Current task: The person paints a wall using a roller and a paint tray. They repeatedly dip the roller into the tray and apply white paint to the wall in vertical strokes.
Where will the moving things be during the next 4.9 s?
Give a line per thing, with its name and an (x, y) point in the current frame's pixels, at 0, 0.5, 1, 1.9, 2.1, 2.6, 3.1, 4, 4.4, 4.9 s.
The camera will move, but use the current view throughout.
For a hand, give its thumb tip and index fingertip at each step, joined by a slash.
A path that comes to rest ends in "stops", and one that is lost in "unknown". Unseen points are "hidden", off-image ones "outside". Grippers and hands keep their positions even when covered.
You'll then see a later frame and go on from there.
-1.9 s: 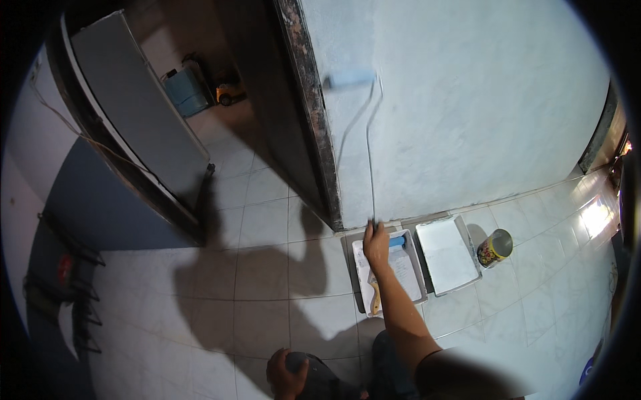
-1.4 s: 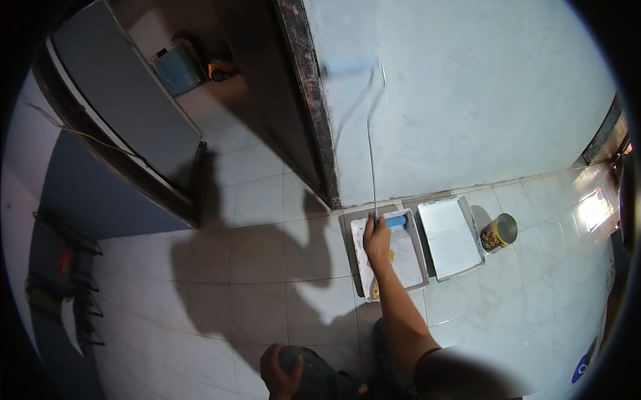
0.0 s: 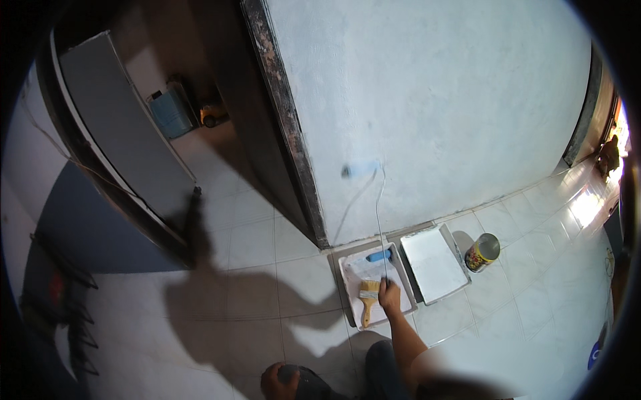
long-handled blue paint roller: (379, 215) (419, 74) (400, 221) (411, 210) (415, 135) (431, 172) (471, 269) (474, 300) (463, 286) (475, 301)
left hand: (299, 375)/(283, 366) (315, 361)/(296, 350) (314, 385)/(290, 374) (323, 392)/(295, 388) (327, 389)/(298, 385) (331, 377)/(305, 376) (332, 379)/(307, 376) (340, 371)/(318, 368) (345, 358)/(323, 354) (492, 320)/(497, 306)
right hand: (383, 279)/(384, 284) (427, 152)/(428, 170) (407, 279)/(409, 285) (419, 267)/(420, 274) (424, 206)/(425, 216) (441, 233)/(440, 243) (490, 321)/(493, 321) (500, 329)/(505, 328) (485, 312)/(489, 316) (507, 334)/(513, 332)

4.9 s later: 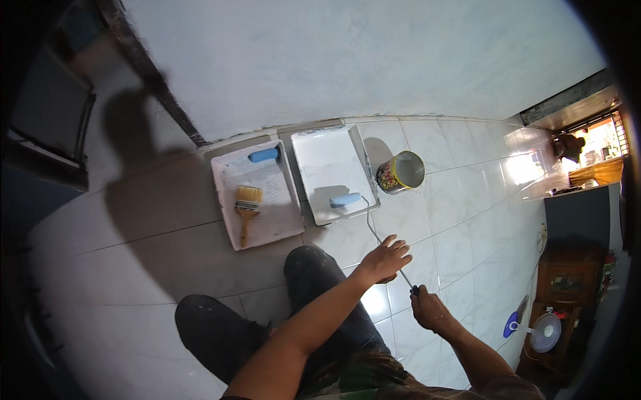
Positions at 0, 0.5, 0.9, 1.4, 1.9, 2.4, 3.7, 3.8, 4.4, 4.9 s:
long-handled blue paint roller: (379, 240) (370, 228) (360, 212) (370, 228) (358, 208) (365, 225) hidden hidden (233, 44) outside
left hand: (397, 271)/(407, 254) (401, 247)/(389, 252) (389, 233)/(376, 237) (402, 247)/(390, 251) (388, 224)/(380, 229) (399, 241)/(392, 246) (203, 333)/(185, 321) (203, 338)/(186, 326) (196, 315)/(189, 312) (201, 312)/(188, 312)
right hand: (413, 297)/(421, 295) (415, 286)/(425, 286) (400, 272)/(409, 273) (415, 287)/(423, 286) (400, 265)/(408, 265) (415, 282)/(424, 282) (224, 4)/(228, 31) outside (239, 143)/(244, 148) (219, 40)/(223, 57)

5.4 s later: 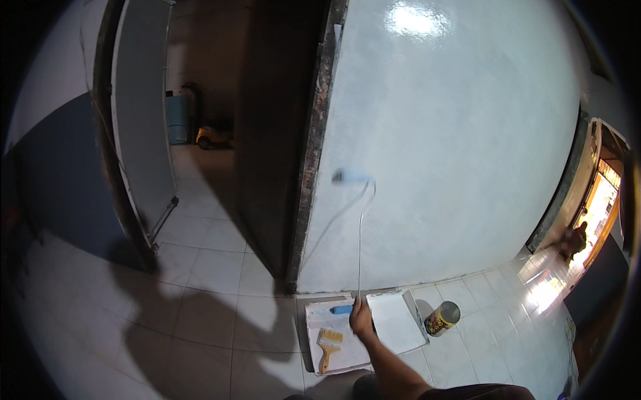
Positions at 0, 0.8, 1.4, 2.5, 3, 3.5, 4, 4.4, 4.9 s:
long-handled blue paint roller: (361, 232) (341, 270) (374, 245) (382, 256) (413, 212) (430, 180) (402, 277) (460, 159) (422, 249)
right hand: (360, 295)/(357, 299) (340, 326)/(336, 332) (368, 303)/(366, 308) (375, 309)/(370, 317) (411, 265)/(410, 272) (419, 235)/(410, 246) (403, 321)/(401, 328) (449, 212)/(440, 228) (422, 295)/(418, 303)

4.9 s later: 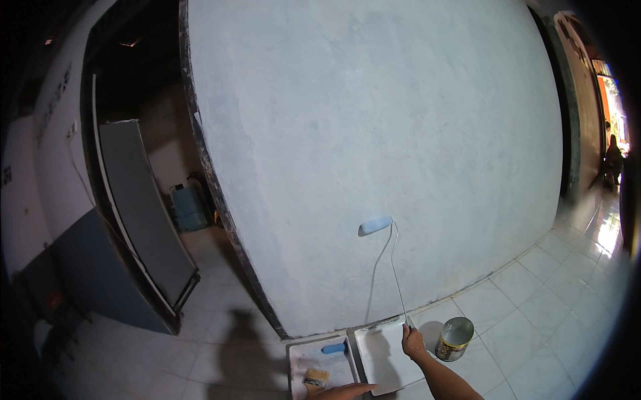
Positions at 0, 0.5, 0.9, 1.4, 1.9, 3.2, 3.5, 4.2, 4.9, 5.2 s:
long-handled blue paint roller: (394, 270) (349, 69) (395, 214) (381, 107) (402, 244) (396, 116) (409, 157) (440, 292) (421, 350) (418, 307)
left hand: outside/(373, 386) outside/(381, 376) outside/(395, 372) (367, 399)/(369, 377) outside/(378, 385) outside/(363, 382) (367, 398)/(371, 381) outside/(364, 389) outside/(367, 384) outside/(375, 384)
right hand: (405, 320)/(409, 330) (366, 117)/(368, 124) (404, 277)/(408, 278) (399, 168)/(402, 176) (413, 295)/(416, 300) (414, 182)/(415, 182) (418, 224)/(420, 217) (442, 366)/(449, 368) outside (442, 375)/(445, 374)

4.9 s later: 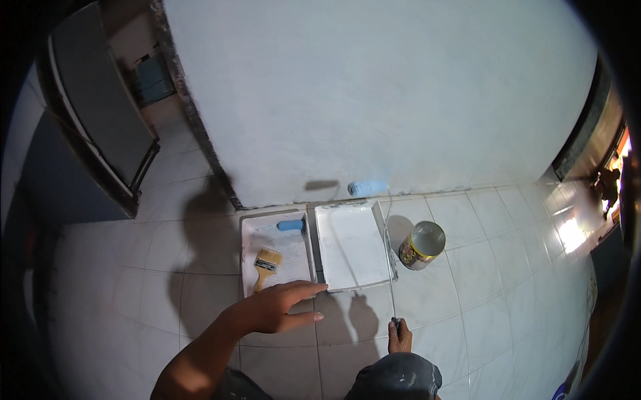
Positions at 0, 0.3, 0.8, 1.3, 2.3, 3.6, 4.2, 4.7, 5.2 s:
long-handled blue paint roller: (389, 248) (396, 196) (451, 6) outside (433, 84) (381, 3) outside (346, 151) outside
left hand: (318, 318)/(325, 288) (328, 320)/(334, 289) (353, 320)/(363, 289) (337, 296)/(329, 291) (344, 310)/(350, 284) (341, 298)/(346, 275) (328, 309)/(335, 281) (327, 367)/(351, 317) (303, 366)/(309, 341)
right hand: (392, 324)/(394, 330) (407, 289)/(411, 288) (459, 101)/(450, 116) outside (429, 158)/(434, 163) (380, 88)/(383, 85) (374, 4)/(380, 15) (348, 217)/(358, 224) (297, 49)/(303, 46)

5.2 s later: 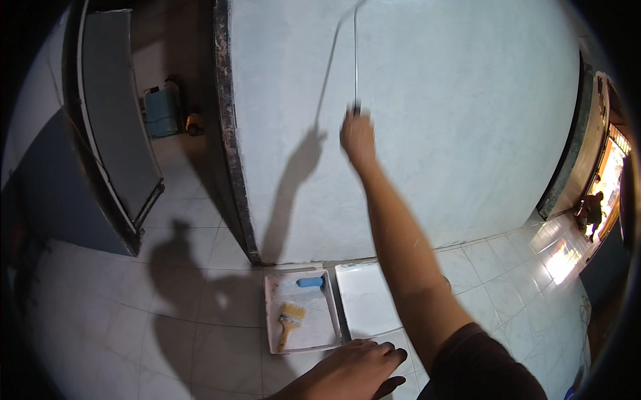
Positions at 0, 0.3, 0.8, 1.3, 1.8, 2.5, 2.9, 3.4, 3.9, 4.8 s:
long-handled blue paint roller: (356, 45) (344, 230) (327, 61) (324, 154) (306, 180) (288, 135) (292, 191) (266, 136) (275, 203) (264, 205)
left hand: (403, 381)/(403, 362) (403, 395)/(400, 381) (382, 363)/(384, 357) (378, 378)/(377, 369) (381, 383)/(369, 369) (360, 355)/(350, 333) (310, 291)/(290, 266) (290, 185)/(262, 159) (293, 250)/(270, 227) (284, 255)/(262, 233)
right hand: (350, 125)/(352, 122) (339, 290)/(349, 293) (326, 151)/(338, 153) (329, 233)/(342, 232) (300, 255)/(308, 249) (283, 218)/(298, 215) (291, 280)/(296, 280) (263, 246)/(272, 244) (283, 287)/(279, 289) (270, 285)/(267, 299)

